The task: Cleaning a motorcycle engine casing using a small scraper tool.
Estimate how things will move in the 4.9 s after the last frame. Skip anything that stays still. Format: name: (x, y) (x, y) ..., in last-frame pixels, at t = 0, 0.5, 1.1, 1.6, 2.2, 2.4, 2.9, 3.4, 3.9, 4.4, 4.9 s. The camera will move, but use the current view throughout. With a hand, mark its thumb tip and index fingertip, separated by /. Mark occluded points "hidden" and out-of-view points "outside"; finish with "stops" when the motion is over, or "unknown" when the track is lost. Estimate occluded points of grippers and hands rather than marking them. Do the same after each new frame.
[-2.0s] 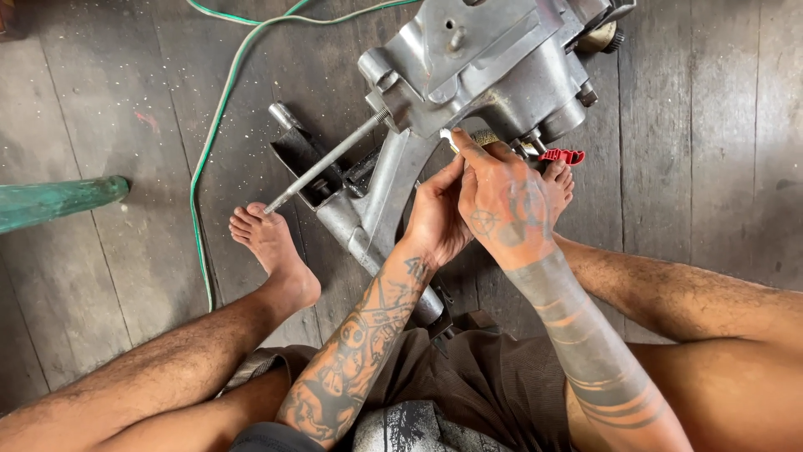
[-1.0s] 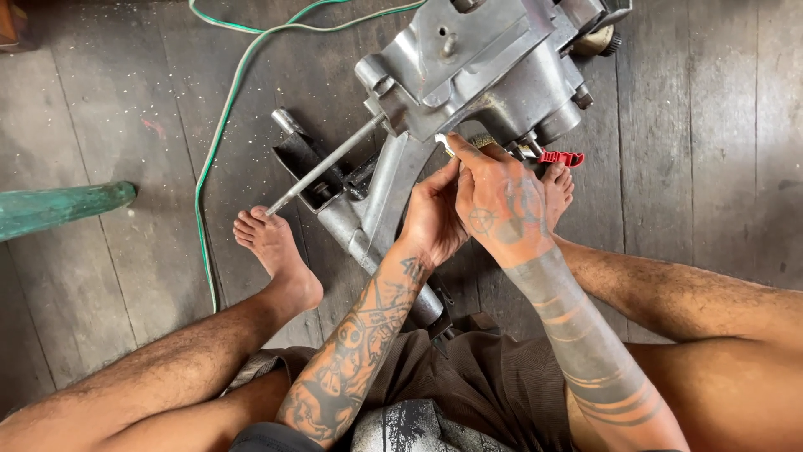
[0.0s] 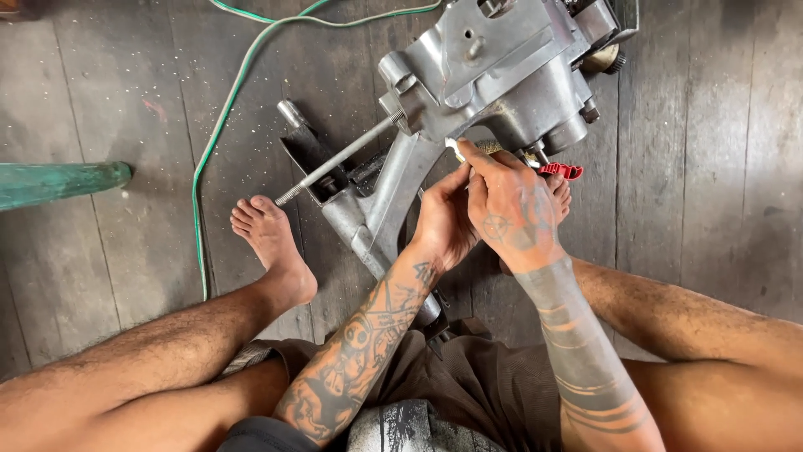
yellow utility knife scraper: (457, 151) (456, 151) (452, 152) (456, 149) (452, 148) (453, 147) (453, 143) (444, 148) (461, 163) (504, 180) (531, 179)
left hand: (465, 167)/(489, 169) (462, 171)/(488, 171) (460, 169)/(487, 170) (461, 168)/(487, 170) (457, 166)/(481, 172) (456, 165)/(481, 172) (457, 162)/(480, 166) (448, 165)/(474, 165) (447, 168)/(467, 168) (470, 179)/(457, 164) (465, 173)/(426, 123)
right hand: (480, 179)/(461, 144) (479, 179)/(456, 144) (475, 176)/(457, 146) (479, 174)/(457, 138) (473, 178)/(459, 141) (473, 175)/(457, 139) (470, 176)/(457, 135) (466, 174)/(446, 140) (471, 188)/(470, 134) (504, 193)/(522, 146) (526, 199)/(536, 155)

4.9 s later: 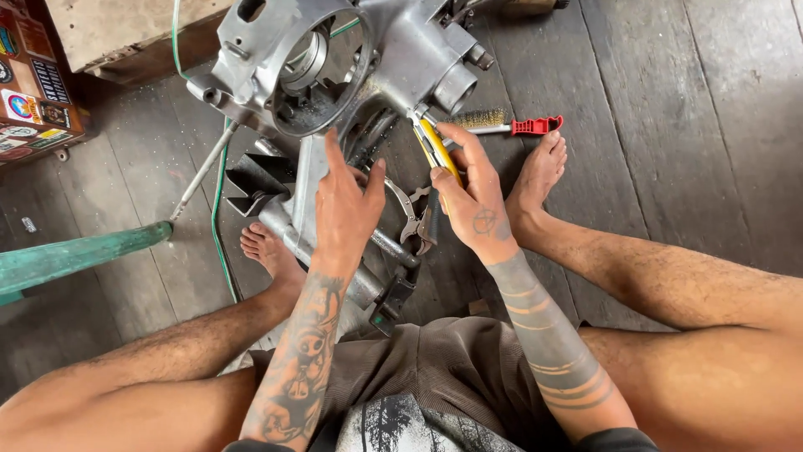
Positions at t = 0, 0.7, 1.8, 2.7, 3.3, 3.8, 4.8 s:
yellow utility knife scraper: (439, 153) (392, 169) (365, 163) (364, 166) (365, 167) (364, 169) (368, 164)
left hand: (379, 167)/(332, 134) (336, 200)/(320, 163) (361, 191)/(350, 138) (362, 185)/(349, 138) (358, 187)/(349, 140) (361, 184)/(352, 140) (367, 179)/(357, 139)
right hand: (439, 174)/(437, 129) (390, 192)/(384, 148) (372, 195)/(357, 148) (374, 194)/(357, 148) (372, 195)/(357, 149) (374, 195)/(361, 147) (377, 192)/(368, 151)

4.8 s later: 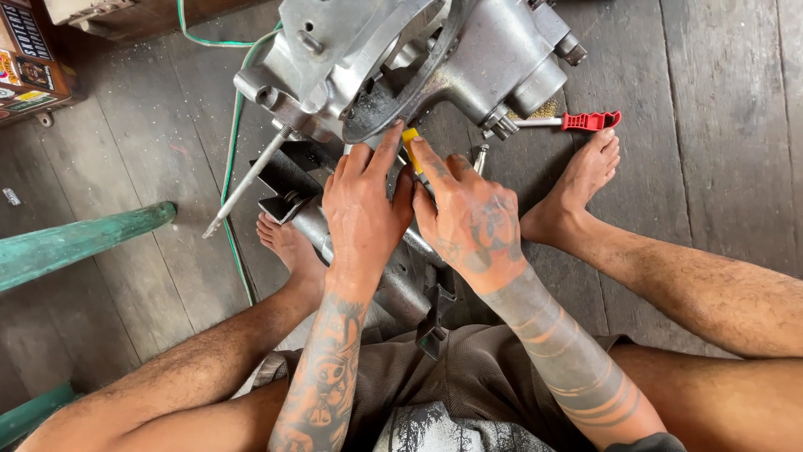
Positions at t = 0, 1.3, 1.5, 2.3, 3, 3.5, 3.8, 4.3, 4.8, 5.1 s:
yellow utility knife scraper: (415, 154) (422, 156) (423, 159) (419, 155) (416, 160) (415, 162) (417, 165) (415, 150) (415, 159) (427, 139)
left hand: (409, 169)/(401, 124) (401, 174)/(404, 123) (401, 173)/(408, 124) (398, 173)/(405, 119) (390, 163)/(397, 157) (394, 177)/(390, 154) (393, 177)/(390, 153) (394, 176)/(391, 134) (395, 188)/(391, 133) (412, 194)/(414, 184)
right hand: (424, 188)/(416, 140) (423, 182)/(423, 141) (425, 188)/(424, 146) (421, 183)/(418, 141) (414, 181)/(412, 142) (417, 177)/(411, 134) (417, 178)/(413, 134) (417, 178)/(417, 132) (423, 187)/(418, 144) (431, 170)/(424, 128)

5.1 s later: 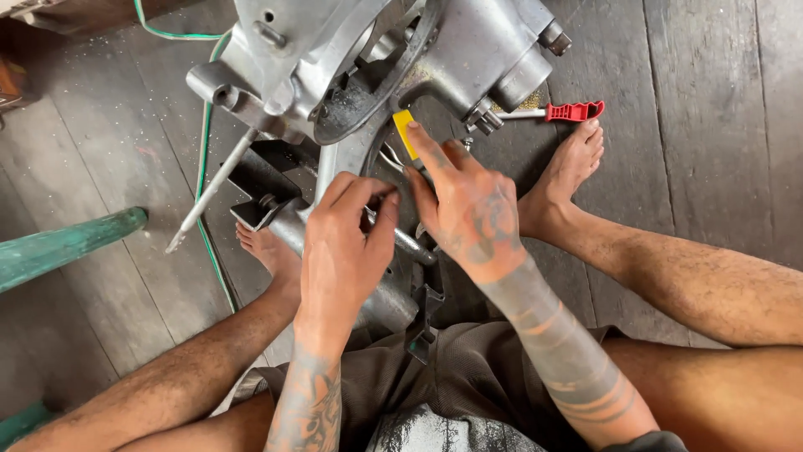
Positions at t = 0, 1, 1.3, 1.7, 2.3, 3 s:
yellow utility knife scraper: (410, 141) (425, 196) (452, 207) (496, 158) (454, 100) (394, 123)
left hand: (396, 201)/(398, 189) outside outside (306, 279)/(295, 266) outside/(554, 451) (398, 167)/(373, 112)
right hand: (416, 173)/(408, 129) (429, 228)/(419, 172) (451, 238)/(448, 185) (474, 204)/(479, 136) (451, 138)/(455, 73) (398, 154)/(390, 101)

